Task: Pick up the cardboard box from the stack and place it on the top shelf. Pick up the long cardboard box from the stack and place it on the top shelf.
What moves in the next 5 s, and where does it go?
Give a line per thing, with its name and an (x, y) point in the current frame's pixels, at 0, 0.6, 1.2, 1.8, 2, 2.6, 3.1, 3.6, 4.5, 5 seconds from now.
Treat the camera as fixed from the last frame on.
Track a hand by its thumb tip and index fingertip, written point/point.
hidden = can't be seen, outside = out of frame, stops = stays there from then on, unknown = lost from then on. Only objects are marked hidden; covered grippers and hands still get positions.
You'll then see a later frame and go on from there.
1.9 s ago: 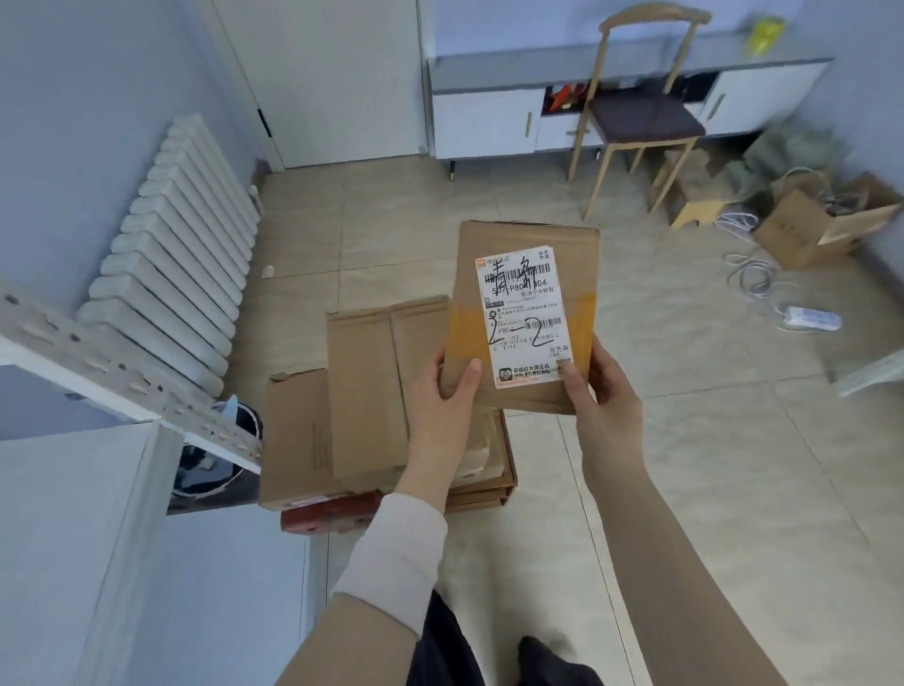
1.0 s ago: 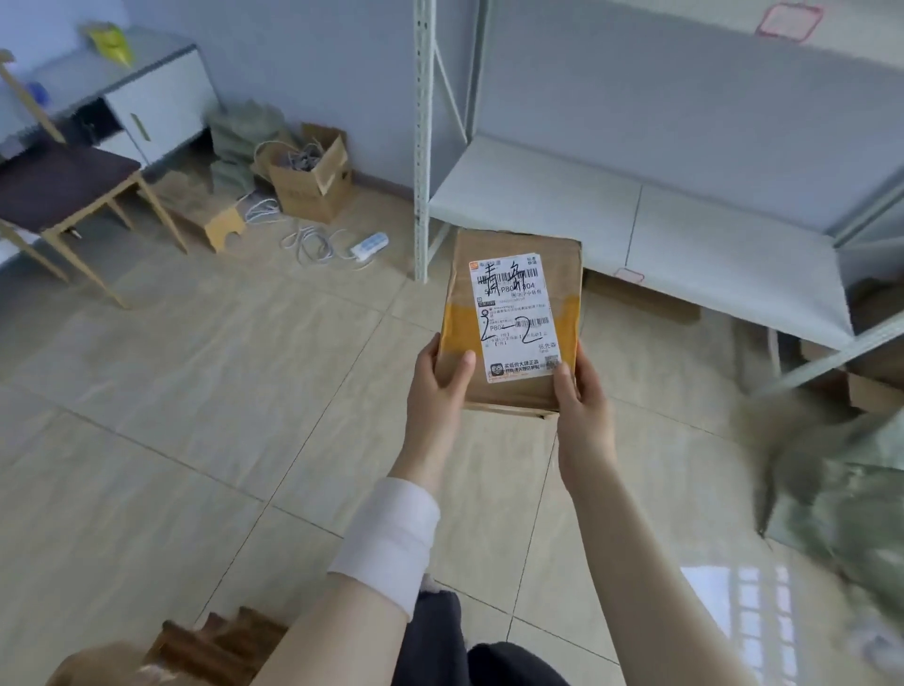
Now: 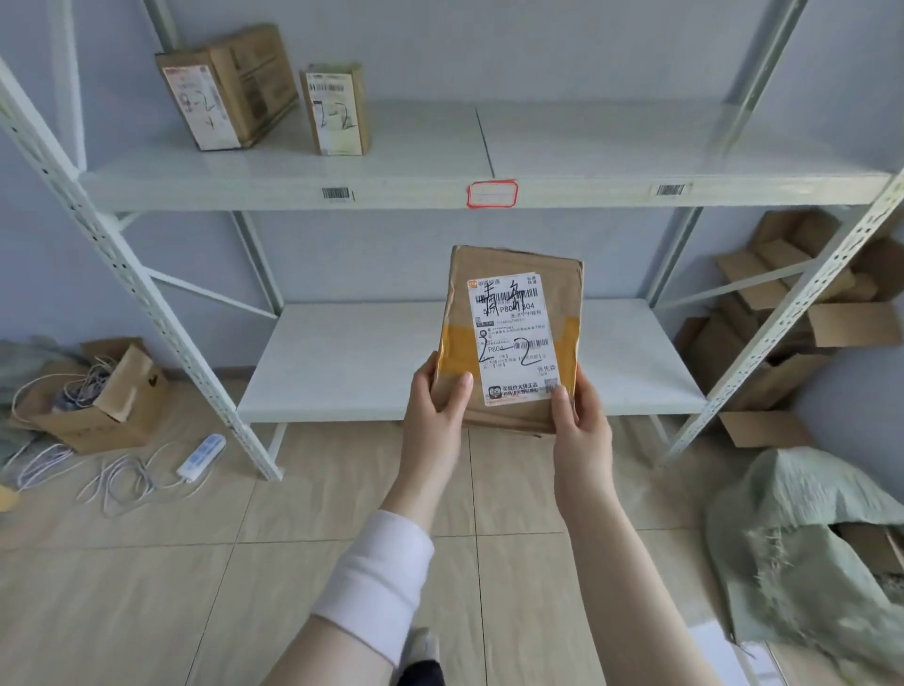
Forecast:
small cardboard box with yellow tape: (510, 338) (484, 111) (476, 98) (469, 98) (470, 96) (466, 93) (466, 93) (466, 93) hidden hidden
left hand: (467, 371)/(446, 348) (445, 155)/(431, 141) (451, 146)/(425, 130) (443, 150)/(428, 133) (444, 147)/(427, 129) (436, 149)/(403, 121) (409, 187)/(381, 165) (375, 233)/(347, 212) outside outside
right hand: (559, 385)/(565, 354) (523, 160)/(532, 137) (504, 149)/(509, 126) (493, 149)/(495, 135) (492, 146)/(494, 132) (483, 150)/(512, 119) (463, 177)/(483, 149) (406, 229)/(413, 204) (365, 676)/(316, 676) outside

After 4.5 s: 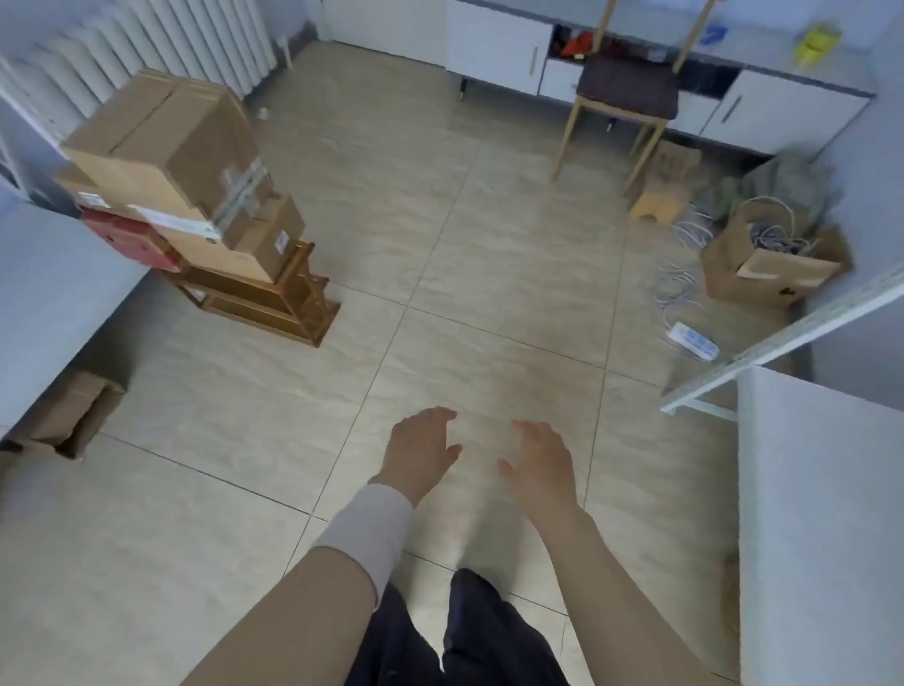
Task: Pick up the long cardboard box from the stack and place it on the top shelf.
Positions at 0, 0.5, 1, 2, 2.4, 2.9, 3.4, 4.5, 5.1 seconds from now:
long plain cardboard box: (162, 144) (162, 144) (162, 144) (160, 120) (180, 141) (190, 138) (174, 70) (67, 0) outside
left hand: (459, 440)/(453, 406) (221, 401)/(218, 377) (145, 282)/(139, 265) (92, 114)/(84, 119) (96, 103)/(116, 127) (112, 99)/(136, 126) (95, 26)/(116, 41) (38, 2)/(34, 19) outside
right hand: (500, 453)/(513, 414) (250, 399)/(262, 365) (171, 276)/(188, 254) (168, 135)/(206, 153) (179, 130)/(219, 159) (197, 136)/(216, 153) (198, 84)/(210, 109) (65, 4)/(88, 21) (9, 91)/(13, 99)

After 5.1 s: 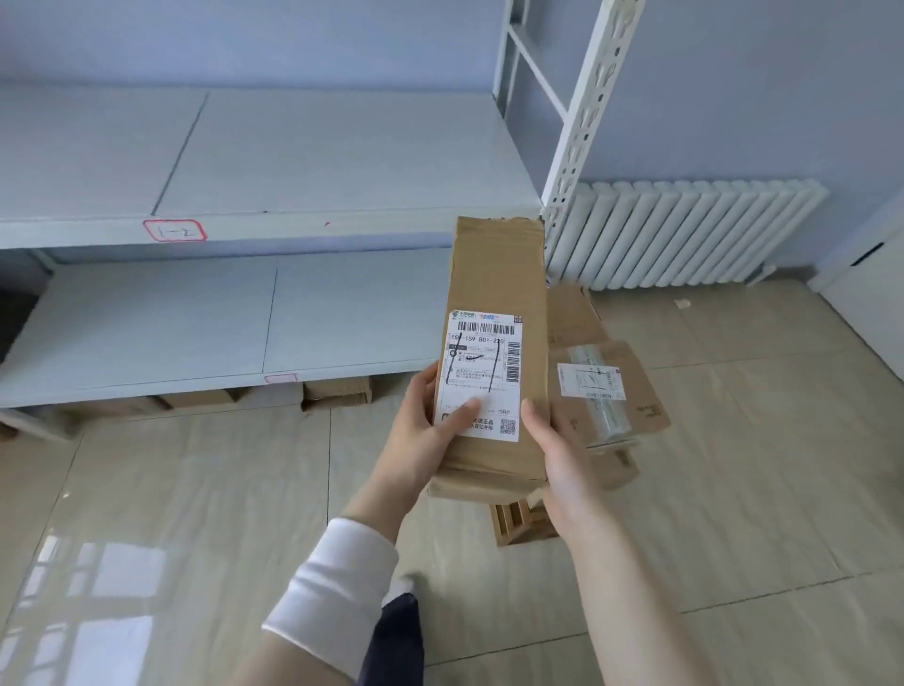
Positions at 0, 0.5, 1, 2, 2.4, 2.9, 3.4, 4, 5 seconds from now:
long plain cardboard box: (493, 356) (478, 489) hidden hidden hidden outside outside outside outside
left hand: (484, 402)/(454, 364) (452, 490)/(402, 404) unknown
right hand: (516, 395)/(514, 376) (524, 473)/(507, 410) unknown

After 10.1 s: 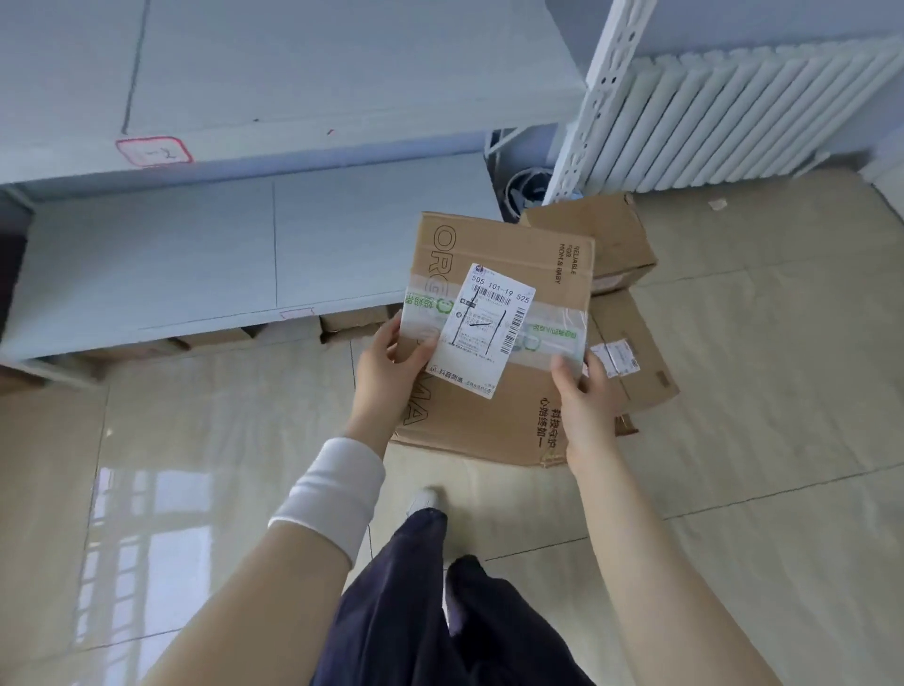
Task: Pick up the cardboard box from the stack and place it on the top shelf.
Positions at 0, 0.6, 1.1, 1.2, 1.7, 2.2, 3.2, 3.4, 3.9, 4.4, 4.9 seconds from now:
flat cardboard box with green-printed tape: (492, 339) (357, 400) (208, 348) (170, 246) hidden hidden hidden hidden outside outside outside
left hand: (433, 338)/(412, 314) (254, 438)/(219, 393) (38, 394)/outside outside unknown
right hand: (551, 353)/(555, 340) (451, 406)/(458, 376) (360, 347)/(381, 294) (347, 251)/(378, 195) unknown

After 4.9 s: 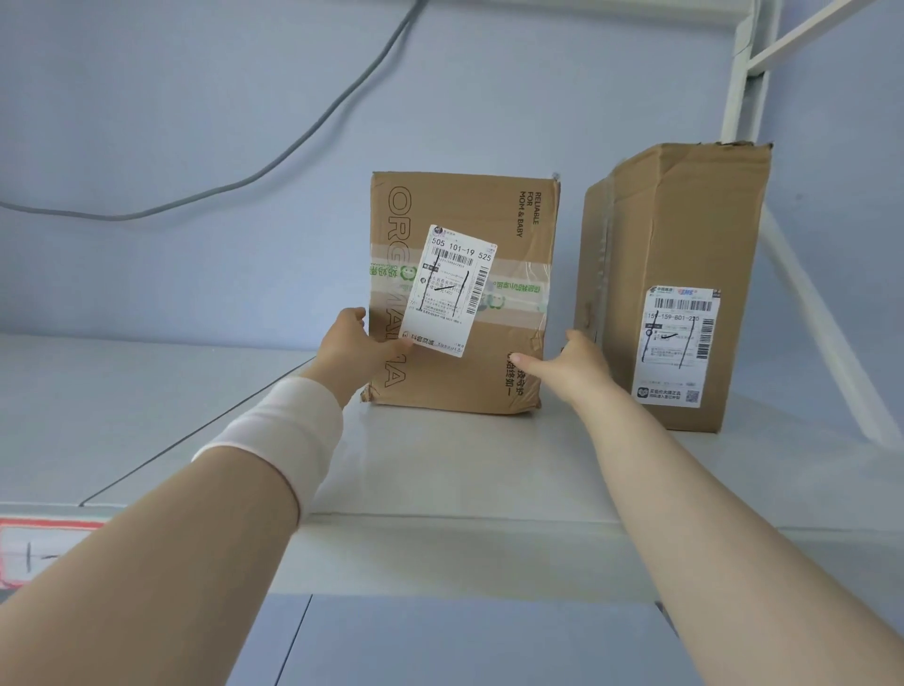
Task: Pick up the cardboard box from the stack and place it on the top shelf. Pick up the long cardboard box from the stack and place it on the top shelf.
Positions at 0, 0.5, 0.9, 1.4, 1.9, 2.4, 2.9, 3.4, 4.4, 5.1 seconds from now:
left hand: (409, 335)/(360, 304) (427, 430)/(400, 372) (822, 677)/(772, 527) unknown
right hand: (511, 351)/(568, 327) (516, 460)/(573, 413) outside unknown

